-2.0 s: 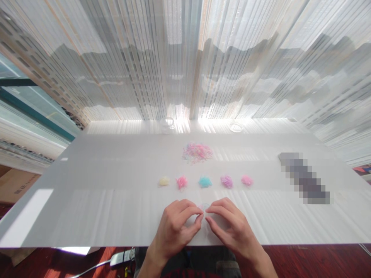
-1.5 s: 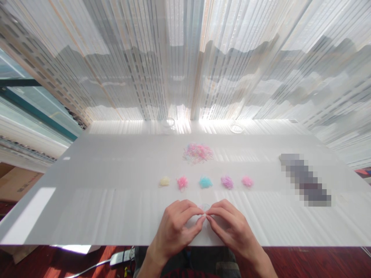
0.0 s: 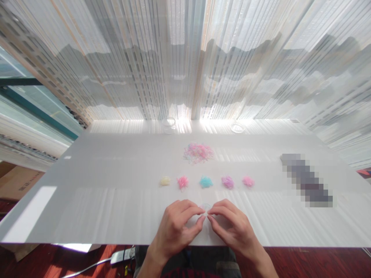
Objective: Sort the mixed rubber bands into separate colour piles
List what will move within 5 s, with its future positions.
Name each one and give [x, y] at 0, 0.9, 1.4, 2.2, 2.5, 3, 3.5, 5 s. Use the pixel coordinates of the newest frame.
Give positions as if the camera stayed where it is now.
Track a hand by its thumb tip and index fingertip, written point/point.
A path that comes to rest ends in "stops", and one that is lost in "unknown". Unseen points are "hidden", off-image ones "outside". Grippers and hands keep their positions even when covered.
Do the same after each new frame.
yellow rubber band: [206, 213] [167, 184] [164, 181] hidden hidden hidden hidden hidden
left hand: [202, 215]/[206, 213] [164, 187]/[165, 189] [160, 181]/[160, 182] [199, 212]/[202, 209] [199, 209]/[201, 209] [197, 209]/[201, 208] [203, 211]/[206, 212] [202, 212]/[205, 214]
right hand: [212, 215]/[209, 215] [214, 213]/[210, 215] [213, 213]/[210, 214] [212, 208]/[208, 205] [211, 209]/[206, 206] [211, 208]/[207, 206] [212, 212]/[207, 211] [214, 212]/[209, 212]

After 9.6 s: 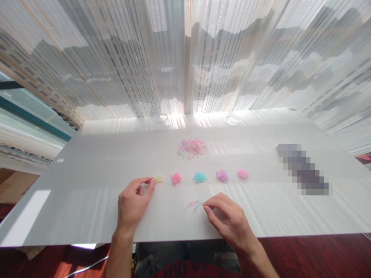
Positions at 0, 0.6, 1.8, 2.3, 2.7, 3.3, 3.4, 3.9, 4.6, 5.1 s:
left hand: [152, 181]/[152, 181] [151, 183]/[152, 180] [193, 202]/[198, 198] [195, 203]/[198, 195] [195, 205]/[199, 205] stops
right hand: [207, 206]/[205, 210] [209, 201]/[204, 199] [208, 200]/[206, 202] [207, 204]/[203, 207] [204, 210]/[200, 204] [206, 207]/[201, 208] [205, 207]/[202, 207] [205, 207]/[203, 208] stops

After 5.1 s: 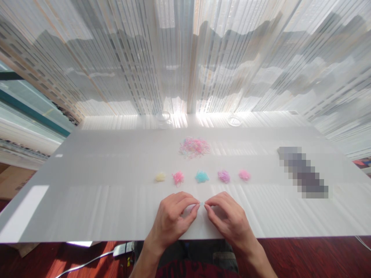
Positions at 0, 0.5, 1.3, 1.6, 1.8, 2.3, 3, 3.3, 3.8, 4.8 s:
small tangle of mixed rubber bands: [191, 208] [191, 208] [191, 208] [191, 208] [191, 208] [192, 208] [196, 202] [199, 201] stops
turquoise rubber band: [202, 203] [202, 203] [203, 167] [202, 169] [202, 170] hidden hidden hidden hidden hidden
left hand: [197, 205]/[200, 206] [197, 204]/[199, 206] [199, 167]/[201, 169] [199, 167]/[200, 171] [198, 166]/[201, 171] [193, 210]/[194, 204] [193, 202]/[195, 204] [193, 202]/[195, 204] [194, 207]/[196, 203] [193, 206]/[195, 207]

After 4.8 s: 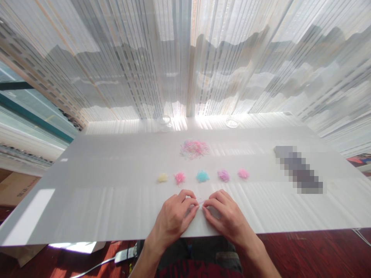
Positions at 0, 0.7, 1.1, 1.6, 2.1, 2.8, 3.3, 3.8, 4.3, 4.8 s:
turquoise rubber band: hidden hidden hidden hidden [201, 204] [205, 171] [203, 171] hidden hidden hidden
left hand: [195, 205]/[197, 206] [197, 205]/[199, 206] [196, 205]/[199, 206] [196, 205]/[198, 206] [197, 205]/[200, 207] [202, 169]/[203, 173] [200, 167]/[200, 172] [191, 203]/[195, 199] [193, 200]/[195, 202] [195, 204]/[199, 199]
right hand: [206, 205]/[204, 209] [205, 209]/[201, 205] [207, 206]/[202, 207] [207, 205]/[203, 207] [210, 204]/[207, 207] [214, 200]/[212, 204] [214, 201]/[212, 205] [211, 199]/[207, 199] [207, 201]/[205, 204] [209, 201]/[205, 204]

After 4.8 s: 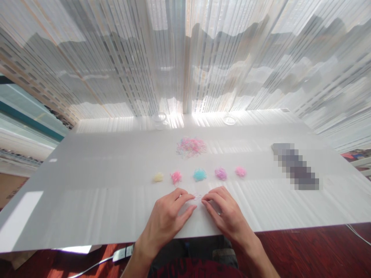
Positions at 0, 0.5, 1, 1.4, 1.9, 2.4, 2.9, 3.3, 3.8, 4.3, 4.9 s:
purple rubber band: hidden hidden hidden hidden hidden hidden [202, 201] [202, 200] [225, 176] [225, 175] hidden
right hand: [206, 201]/[202, 203] [205, 204]/[202, 202] [205, 202]/[202, 203] [206, 202]/[203, 204] [206, 202]/[203, 202] [207, 202]/[204, 202] [207, 202]/[204, 203] [207, 201]/[204, 203] [229, 179]/[227, 180] [228, 175]/[228, 176] [203, 197]/[199, 196]

